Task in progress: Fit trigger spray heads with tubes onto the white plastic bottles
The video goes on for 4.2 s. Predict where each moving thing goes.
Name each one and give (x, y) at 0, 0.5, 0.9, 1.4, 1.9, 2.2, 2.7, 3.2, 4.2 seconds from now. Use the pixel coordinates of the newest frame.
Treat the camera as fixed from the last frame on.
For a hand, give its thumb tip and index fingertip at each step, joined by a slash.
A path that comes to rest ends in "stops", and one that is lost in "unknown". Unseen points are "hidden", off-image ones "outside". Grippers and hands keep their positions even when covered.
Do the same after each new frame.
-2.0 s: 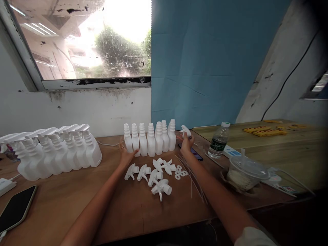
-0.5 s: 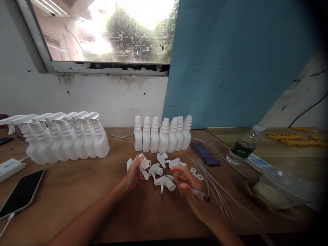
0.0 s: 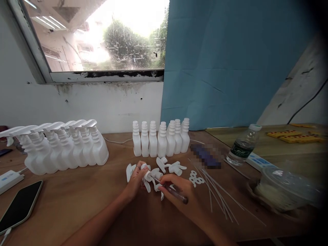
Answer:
small screwdriver: (173, 192) (170, 196) (162, 196) (178, 195) (178, 187) (170, 192) (185, 192) (210, 188) (209, 199)
white trigger spray head: (146, 175) (147, 176) (146, 175) (148, 186) (147, 186) (144, 180) (144, 178) (149, 198) (150, 200)
left hand: (147, 166)/(145, 171) (148, 167)/(145, 170) (145, 166)/(143, 170) (152, 172)/(148, 175) (152, 171)/(148, 176) (147, 167)/(148, 177) (145, 166)/(146, 172) (148, 190)/(144, 187) (99, 150)/(91, 149)
right hand: (162, 187)/(162, 186) (161, 190)/(157, 192) (158, 190)/(151, 189) (164, 192)/(163, 195) (164, 186)/(165, 189) (158, 190)/(157, 189) (170, 184)/(161, 177) (199, 182)/(193, 177) (196, 187)/(191, 186)

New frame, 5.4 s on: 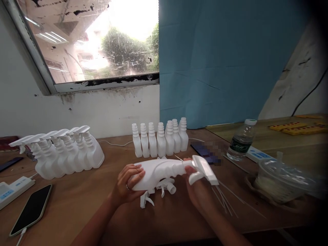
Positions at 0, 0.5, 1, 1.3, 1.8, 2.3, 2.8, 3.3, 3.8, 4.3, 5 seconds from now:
small screwdriver: (179, 159) hidden hidden hidden hidden (194, 172) (190, 180) (181, 183) (173, 189) stops
white plastic bottle: (155, 174) (141, 225) (115, 139) (121, 143) (128, 142) stops
white trigger spray head: (202, 170) (206, 157) (208, 148) (209, 144) (197, 144) (179, 164) (153, 169) (153, 173) (153, 172) (151, 173) (149, 175)
left hand: (144, 189)/(145, 175) (130, 189)/(135, 189) (115, 146)/(111, 144) (123, 149)/(117, 147) (133, 151)/(125, 147) (139, 154)/(137, 152) (151, 165)/(152, 165) (152, 164)/(149, 168) (151, 164)/(150, 166) (150, 165)/(147, 167) (152, 166)/(150, 174)

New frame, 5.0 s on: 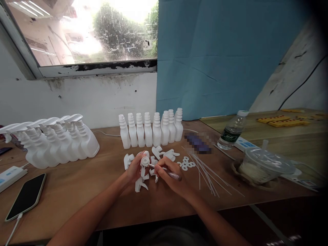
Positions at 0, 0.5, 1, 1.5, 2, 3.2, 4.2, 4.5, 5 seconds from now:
small screwdriver: (168, 172) (176, 173) (193, 156) (198, 155) (197, 154) hidden (181, 142) (188, 144) (202, 148)
white plastic bottle: (90, 141) (90, 141) (90, 141) (90, 141) (89, 138) (157, 154) (159, 174) (159, 192) (133, 198)
white trigger spray head: (145, 162) (147, 160) (140, 156) (139, 158) stops
white trigger spray head: (75, 118) (75, 118) (75, 118) (75, 118) (75, 118) (200, 152) (215, 166) (217, 156) (220, 142)
left hand: (147, 154)/(146, 161) (146, 151)/(143, 155) (144, 154)/(142, 154) (136, 148)/(136, 148) (93, 142)/(87, 142) (146, 166)/(144, 156) (143, 163)/(144, 168) (144, 170)/(144, 176) (126, 171)/(129, 173)
right hand: (157, 166)/(158, 172) (163, 165)/(155, 165) (181, 153)/(181, 161) (186, 150)/(184, 157) (185, 149)/(183, 156) (183, 152)/(187, 148) (201, 169)/(194, 157) unknown

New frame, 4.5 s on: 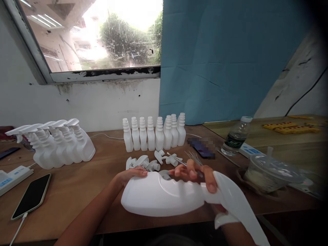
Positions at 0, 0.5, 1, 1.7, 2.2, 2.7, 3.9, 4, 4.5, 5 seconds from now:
small screwdriver: (190, 149) (205, 153) (218, 158) (216, 156) (214, 155) (191, 173) (172, 174) (173, 174) (168, 180) (173, 173)
white plastic bottle: (161, 195) (136, 200) (106, 131) (114, 137) (120, 136) stops
white trigger spray head: (219, 162) (222, 148) (224, 139) (196, 136) (199, 145) (172, 162) (146, 164) (147, 164) (146, 164) (146, 169)
thin translucent dip tube: hidden hidden (230, 192) (201, 175) (202, 178) hidden hidden hidden hidden hidden
left hand: (147, 173)/(146, 179) (129, 174)/(132, 176) (102, 139)/(106, 138) (119, 145)/(114, 146) (125, 146)/(119, 144) (123, 143)/(117, 142) (144, 155)/(145, 158) (144, 156)/(145, 158) (144, 157)/(146, 160) (146, 158)/(147, 164)

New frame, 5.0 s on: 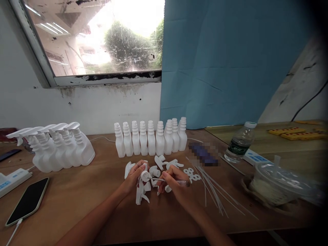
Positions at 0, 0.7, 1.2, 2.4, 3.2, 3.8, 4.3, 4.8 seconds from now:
small screwdriver: (173, 181) (164, 193) (200, 169) (198, 164) (195, 164) (199, 163) (199, 172) (180, 160)
white plastic bottle: (86, 148) (86, 148) (86, 148) (86, 148) (85, 145) (86, 144) (149, 158) (163, 185)
white trigger spray head: (145, 176) (142, 173) (130, 166) (118, 168) stops
white trigger spray head: (73, 126) (73, 126) (73, 126) (73, 126) (72, 126) (84, 122) (186, 168) (213, 190)
left hand: (145, 164)/(146, 170) (145, 161)/(147, 168) (132, 156)/(132, 159) (112, 151)/(112, 156) (86, 151)/(76, 152) (89, 150)/(80, 151) (133, 167)/(132, 162) (142, 174)/(148, 166)
right hand: (162, 171)/(168, 181) (152, 190)/(142, 182) (185, 159)/(179, 167) (186, 156)/(185, 166) (183, 159)/(183, 170) (188, 155)/(188, 165) (179, 165)/(177, 154) (194, 195)/(183, 174)

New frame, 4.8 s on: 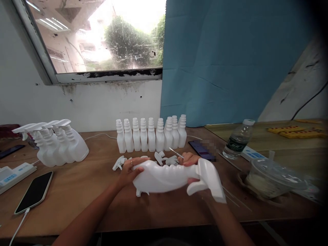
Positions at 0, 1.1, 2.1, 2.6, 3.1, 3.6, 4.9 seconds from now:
small screwdriver: (178, 154) (234, 149) (215, 153) (209, 154) (175, 191) (183, 185) (172, 196)
white plastic bottle: (161, 177) (104, 140) (110, 138) (113, 137) stops
white trigger spray head: (208, 179) (277, 142) (215, 142) (197, 143) (153, 178) (142, 181) (141, 185)
thin translucent dip tube: hidden (220, 180) (206, 180) (201, 180) hidden hidden hidden
left hand: (143, 167)/(148, 160) (101, 142)/(110, 142) (112, 146)/(105, 143) (117, 146)/(111, 144) (149, 169)/(150, 161) (142, 172)/(144, 168) (142, 178)/(141, 168)
right hand: (190, 186)/(181, 167) (258, 149)/(252, 144) unknown

